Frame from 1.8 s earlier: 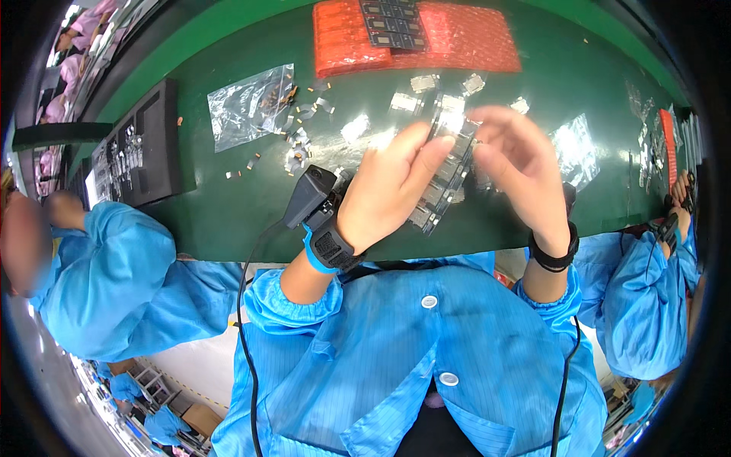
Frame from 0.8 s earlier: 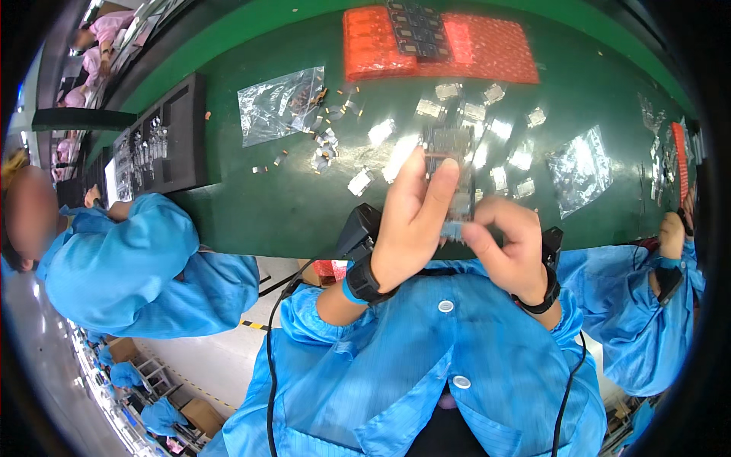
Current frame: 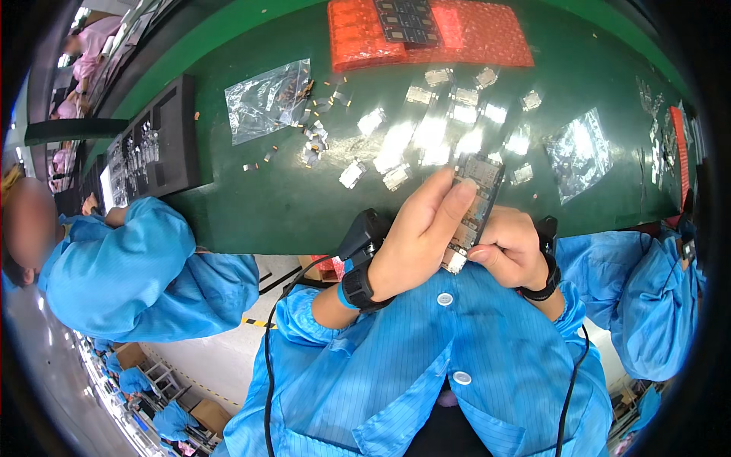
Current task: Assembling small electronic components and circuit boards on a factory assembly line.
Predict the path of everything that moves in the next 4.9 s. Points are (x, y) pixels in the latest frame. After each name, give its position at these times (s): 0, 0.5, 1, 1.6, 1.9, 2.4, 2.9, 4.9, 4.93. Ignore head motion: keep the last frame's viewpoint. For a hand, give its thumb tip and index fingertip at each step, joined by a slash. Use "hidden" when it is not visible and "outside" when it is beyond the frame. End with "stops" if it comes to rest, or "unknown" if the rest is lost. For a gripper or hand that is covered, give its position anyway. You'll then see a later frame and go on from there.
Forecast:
circuit board panel strip: (472, 209) (473, 218) (474, 225) (473, 245) (474, 249) (475, 253) (478, 269) hidden hidden
left hand: (464, 185)/(461, 205) (461, 195)/(456, 214) (469, 202)/(468, 218) (473, 219)/(473, 250) (466, 225)/(476, 247) (468, 229)/(491, 253) (469, 240)/(487, 269) (428, 215)/(412, 221) (426, 209)/(410, 212)
right hand: (468, 254)/(472, 248) (471, 245)/(481, 246) (473, 260)/(479, 254) (482, 279)/(488, 271) (490, 253)/(496, 254) (504, 245)/(498, 257) (506, 263)/(498, 266) (483, 223)/(482, 212) (484, 220)/(483, 210)

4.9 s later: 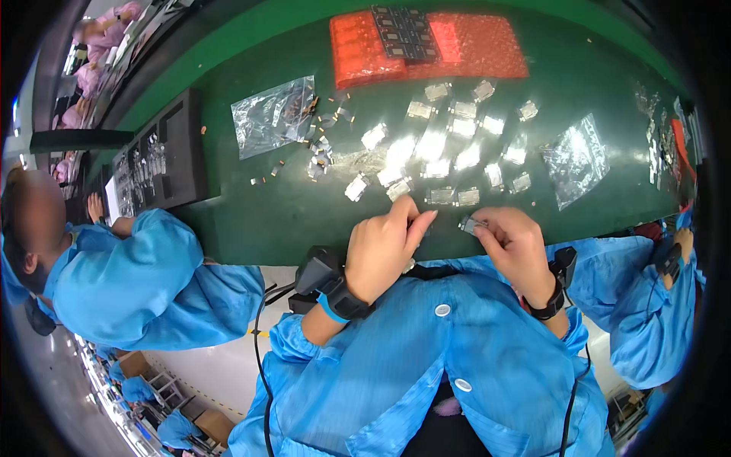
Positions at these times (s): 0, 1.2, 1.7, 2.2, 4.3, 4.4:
small circuit board: (469, 226) (411, 217) stops
left hand: (429, 219)/(413, 223) (373, 204)/(370, 183) (341, 193)/(340, 183) (406, 192)/(412, 176) (330, 158)/(329, 153) (330, 151)/(330, 146)
right hand: (484, 228)/(483, 218) (440, 225)/(428, 216) (553, 410)/(550, 408) (520, 413)/(527, 385) (446, 152)/(443, 133) (445, 152)/(443, 132)

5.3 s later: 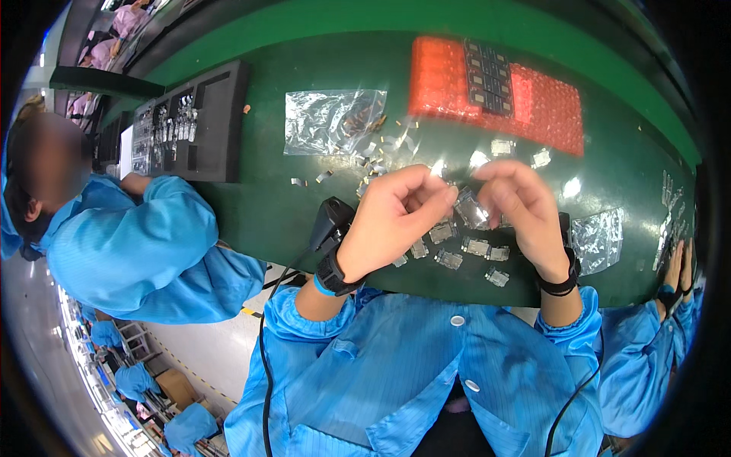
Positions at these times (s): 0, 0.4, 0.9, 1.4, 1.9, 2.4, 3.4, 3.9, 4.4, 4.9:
small circuit board: (472, 210) (475, 198) (449, 186) (375, 211) (439, 195) (463, 173) hidden hidden (476, 206) (477, 202)
small flex ribbon cable: hidden hidden hidden (409, 135) (465, 155) (534, 186) (520, 184) (513, 183) (523, 214) (521, 199)
left hand: (446, 198)/(443, 199) (427, 186)/(428, 185) (440, 199)/(441, 192) (364, 199)/(379, 199) (459, 194)/(477, 203) (493, 179)/(493, 184) (495, 186)/(490, 205) (493, 180)/(490, 209) (502, 216)/(501, 229) (501, 219)/(500, 224)
right hand: (490, 194)/(477, 173) (479, 206)/(477, 176) (456, 193)/(460, 185) (422, 141)/(416, 129) (512, 209)/(516, 214) (536, 190)/(543, 188) (504, 207)/(510, 195) (514, 189)/(519, 185) (522, 227)/(523, 222) (525, 207)/(528, 199)

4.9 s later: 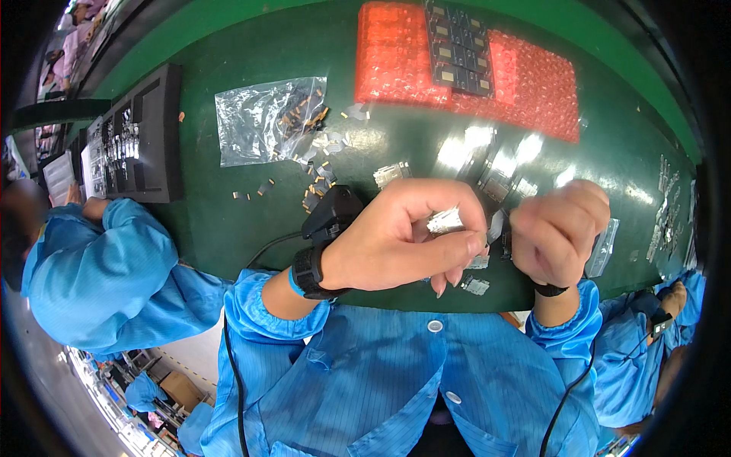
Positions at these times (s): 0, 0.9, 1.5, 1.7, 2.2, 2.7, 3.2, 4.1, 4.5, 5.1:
small circuit board: (445, 221) (466, 171) (454, 182) (452, 186) (457, 193) (458, 188) (459, 186) (459, 188) (464, 187) (461, 200)
small flex ribbon cable: (505, 211) (501, 177) (493, 178) (494, 182) (490, 187) (482, 189) (481, 187) (477, 187) (479, 186) hidden
left hand: (476, 244)/(475, 248) (460, 182)/(469, 149) (467, 188)/(470, 177) (467, 192)/(469, 183) (460, 200)/(467, 175) (465, 197)/(465, 179) (465, 196)/(463, 177) (463, 197)/(464, 177) (462, 201)/(463, 159) (457, 213)/(464, 141)
right hand: (509, 219)/(513, 217) (506, 184)/(507, 169) (497, 184)/(500, 172) (498, 191)/(500, 181) (494, 186)/(505, 190) (489, 186)/(501, 190) (488, 183)/(500, 189) (482, 185)/(496, 192) (482, 186)/(494, 187) (474, 199)/(473, 196)

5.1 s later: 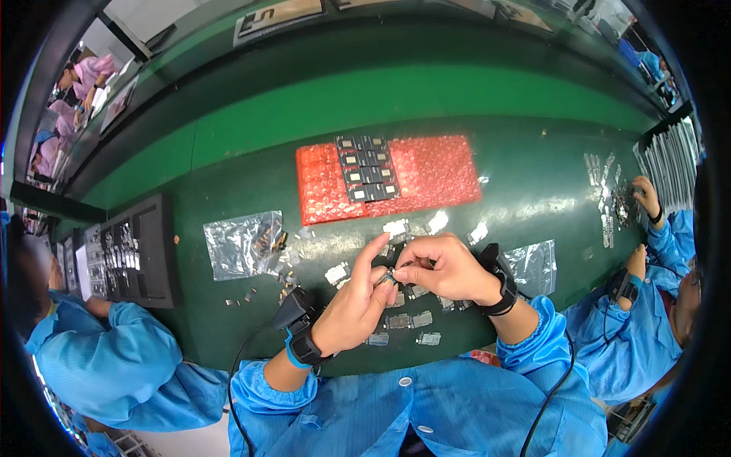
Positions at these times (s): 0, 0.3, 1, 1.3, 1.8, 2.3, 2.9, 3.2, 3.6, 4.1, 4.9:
small circuit board: (385, 276) (383, 271) (412, 98) stops
small circuit board: hidden hidden hidden hidden hidden hidden (370, 263) (377, 260) (375, 269) (374, 289) (373, 279)
small flex ribbon cable: hidden hidden hidden hidden hidden hidden (356, 214) (401, 250) (409, 279) (400, 271) (386, 259)
left hand: (389, 287)/(382, 235) (386, 280)/(379, 232) (332, 290)/(339, 281) (364, 314)/(363, 309) (346, 278)/(338, 263) (351, 280)/(346, 270) (367, 278)/(377, 267) (375, 269)/(386, 259) (372, 276)/(385, 266) (388, 296)/(388, 280) (384, 287)/(384, 278)
right hand: (399, 274)/(399, 272) (395, 269)/(390, 260) (469, 89)/(469, 87) (416, 194)/(414, 189) (338, 238)/(335, 234) (309, 229)/(310, 225) (361, 223)/(354, 207) (405, 251)/(402, 238) (416, 272)/(400, 271) (401, 273)/(390, 273) (388, 266)/(386, 259)

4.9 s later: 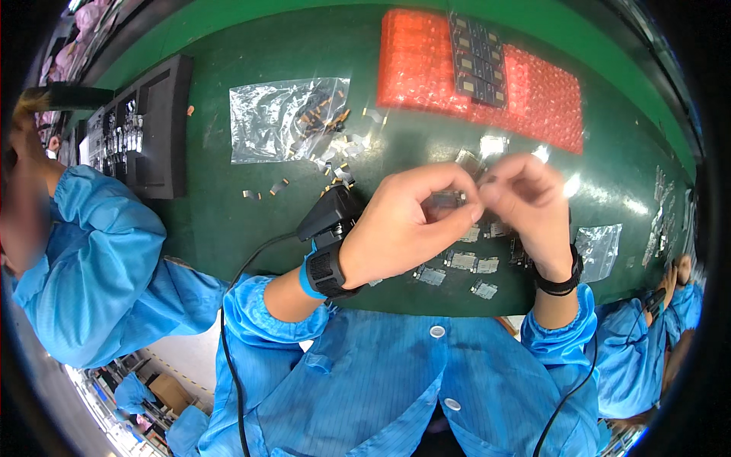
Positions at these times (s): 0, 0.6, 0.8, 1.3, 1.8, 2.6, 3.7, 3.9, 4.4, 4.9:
small circuit board: (447, 200) (458, 178) (451, 184) (456, 179) (452, 185) (457, 183) outside outside stops
small flex ribbon cable: (488, 181) (504, 169) (502, 175) (495, 177) (489, 178) (478, 178) hidden hidden hidden hidden
left hand: (471, 216)/(474, 204) (463, 191)/(465, 177) (464, 193)/(466, 176) (457, 188)/(461, 177) (458, 194)/(461, 168) (459, 194)/(459, 170) (427, 170)/(433, 130) (387, 184)/(398, 161) (423, 223)/(419, 204) (425, 217)/(421, 200)
right hand: (488, 191)/(487, 180) (498, 177)/(502, 172) (491, 182)/(500, 185) (485, 185)/(496, 189) (480, 185)/(492, 189) (474, 190)/(485, 194) (537, 12)/(528, 9) (544, 10)/(547, 10) (412, 90)/(407, 87) (398, 106)/(395, 99)

